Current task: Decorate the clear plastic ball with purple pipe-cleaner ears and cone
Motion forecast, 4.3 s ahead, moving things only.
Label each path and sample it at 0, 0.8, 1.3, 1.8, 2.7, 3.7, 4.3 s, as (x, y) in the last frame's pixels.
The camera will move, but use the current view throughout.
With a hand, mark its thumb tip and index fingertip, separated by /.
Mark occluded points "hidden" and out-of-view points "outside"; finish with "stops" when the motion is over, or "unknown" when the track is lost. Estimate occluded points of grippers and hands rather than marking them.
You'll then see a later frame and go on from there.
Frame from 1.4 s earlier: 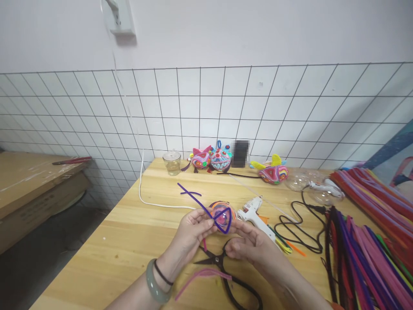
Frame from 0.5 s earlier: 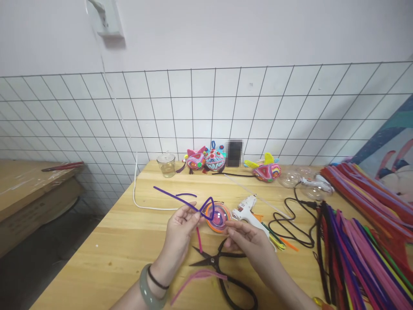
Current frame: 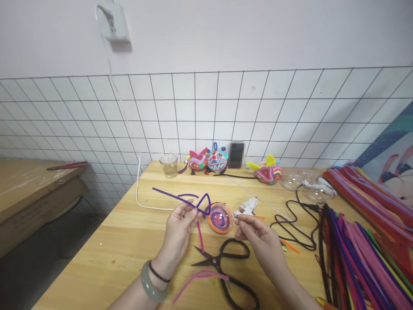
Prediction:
long purple pipe cleaner bent into a triangle: (198, 208) (200, 210) (218, 227) (218, 229) (218, 229) (220, 232) (220, 232)
left hand: (198, 210)/(192, 202) (202, 212)/(197, 204) (218, 231)/(217, 220) (219, 232)/(217, 222) (222, 232)/(219, 222) (225, 236)/(221, 228) (225, 236)/(221, 227)

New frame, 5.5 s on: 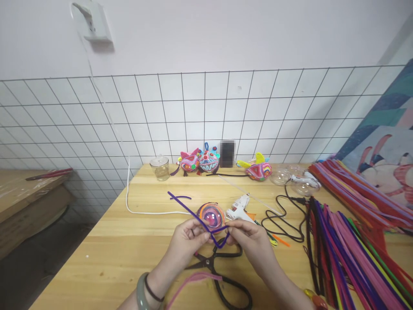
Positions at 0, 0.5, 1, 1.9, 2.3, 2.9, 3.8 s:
right hand: (226, 227)/(224, 226) (227, 223)/(223, 215) (226, 225)/(225, 223) (226, 226)/(227, 226) (230, 223)/(227, 218) (229, 223)/(226, 219) (226, 225)/(221, 223)

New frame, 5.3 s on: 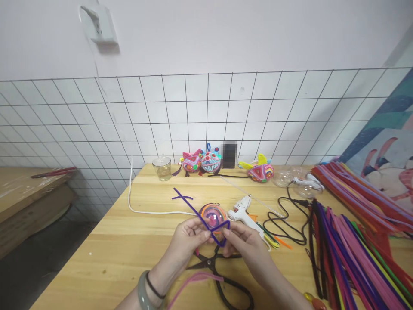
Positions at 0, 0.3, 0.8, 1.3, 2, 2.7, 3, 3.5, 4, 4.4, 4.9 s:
long purple pipe cleaner bent into a triangle: (212, 231) (215, 237) (216, 237) (217, 239) (217, 240) (219, 252) (225, 272) (224, 272) (225, 266) (225, 265) (223, 255)
left hand: (214, 233)/(213, 224) (219, 241)/(218, 229) (214, 235)/(219, 230) (218, 240)/(220, 245) (219, 242)/(220, 248) (220, 256)/(222, 262) (225, 277)/(226, 281) (227, 277)/(226, 284) (224, 267)/(227, 279) (225, 265)/(224, 274) (223, 256)/(219, 261)
right hand: (222, 229)/(218, 232) (219, 232)/(219, 239) (220, 231)/(219, 237) (220, 231)/(219, 237) (219, 232)/(219, 238) (234, 220)/(227, 229) (221, 237)/(224, 256) (216, 251)/(217, 256) (218, 243)/(221, 250) stops

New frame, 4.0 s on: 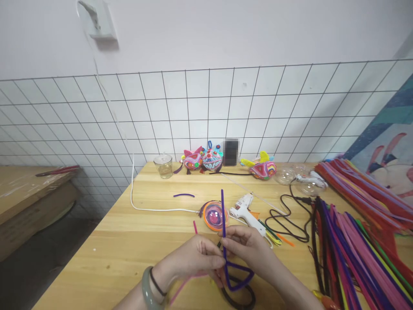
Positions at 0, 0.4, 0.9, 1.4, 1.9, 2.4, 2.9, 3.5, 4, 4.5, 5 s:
long purple pipe cleaner bent into a triangle: (227, 263) (227, 261) (224, 252) (221, 248) (219, 242) (217, 230) (215, 225) (218, 226) stops
left hand: (226, 264)/(229, 275) (227, 262)/(225, 270) (225, 252)/(221, 257) (218, 234)/(218, 244) (214, 231)/(215, 237) (207, 223)/(210, 227) (203, 218)/(207, 223) (209, 222)/(214, 224) (207, 220)/(213, 223) (207, 221)/(214, 225) (209, 221)/(217, 227)
right hand: (219, 240)/(222, 247) (219, 239)/(222, 245) (221, 238)/(222, 244) (225, 247)/(216, 247) (225, 244)/(212, 246) (225, 241)/(214, 238) (224, 232)/(225, 211) (221, 237)/(224, 238) (218, 237)/(222, 238) (217, 239)/(216, 240) (218, 236)/(219, 245)

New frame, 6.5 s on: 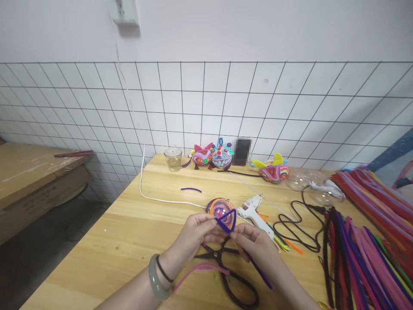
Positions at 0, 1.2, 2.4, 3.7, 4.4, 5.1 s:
long purple pipe cleaner bent into a triangle: (228, 224) (227, 226) (226, 226) (227, 237) (233, 223) (225, 224)
left hand: (220, 220)/(227, 225) (222, 222)/(226, 227) (221, 223)/(226, 232) (221, 231)/(226, 242) (223, 237)/(235, 229) (219, 222)/(221, 222)
right hand: (228, 231)/(234, 240) (226, 235)/(227, 240) (226, 238)/(226, 242) (227, 249)/(224, 255) (230, 235)/(230, 240) (226, 236)/(226, 241)

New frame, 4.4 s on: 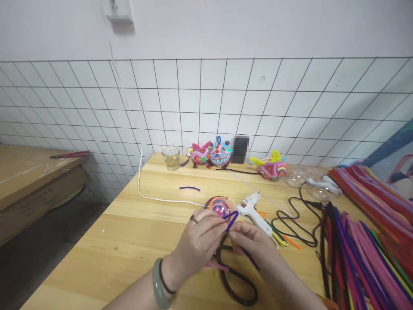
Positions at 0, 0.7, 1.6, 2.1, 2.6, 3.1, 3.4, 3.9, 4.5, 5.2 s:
long purple pipe cleaner bent into a triangle: (231, 220) (224, 222) (226, 221) (225, 222) (225, 222) (221, 220) (222, 221) (224, 216) (224, 220) (224, 221)
left hand: (222, 235)/(234, 227) (217, 220)/(220, 220) (216, 215)/(222, 224) (219, 217)/(221, 226) (218, 216)/(221, 226) (218, 217)/(221, 225) (217, 217)/(221, 225) (216, 221)/(219, 207) (216, 231)/(227, 224) (216, 229)/(227, 223)
right hand: (229, 233)/(229, 237) (224, 234)/(225, 238) (224, 229)/(229, 239) (222, 231)/(229, 242) (221, 231)/(229, 242) (223, 232)/(222, 235) (222, 234)/(220, 237) (229, 226)/(228, 230) (227, 232)/(223, 231) (227, 234)/(223, 233)

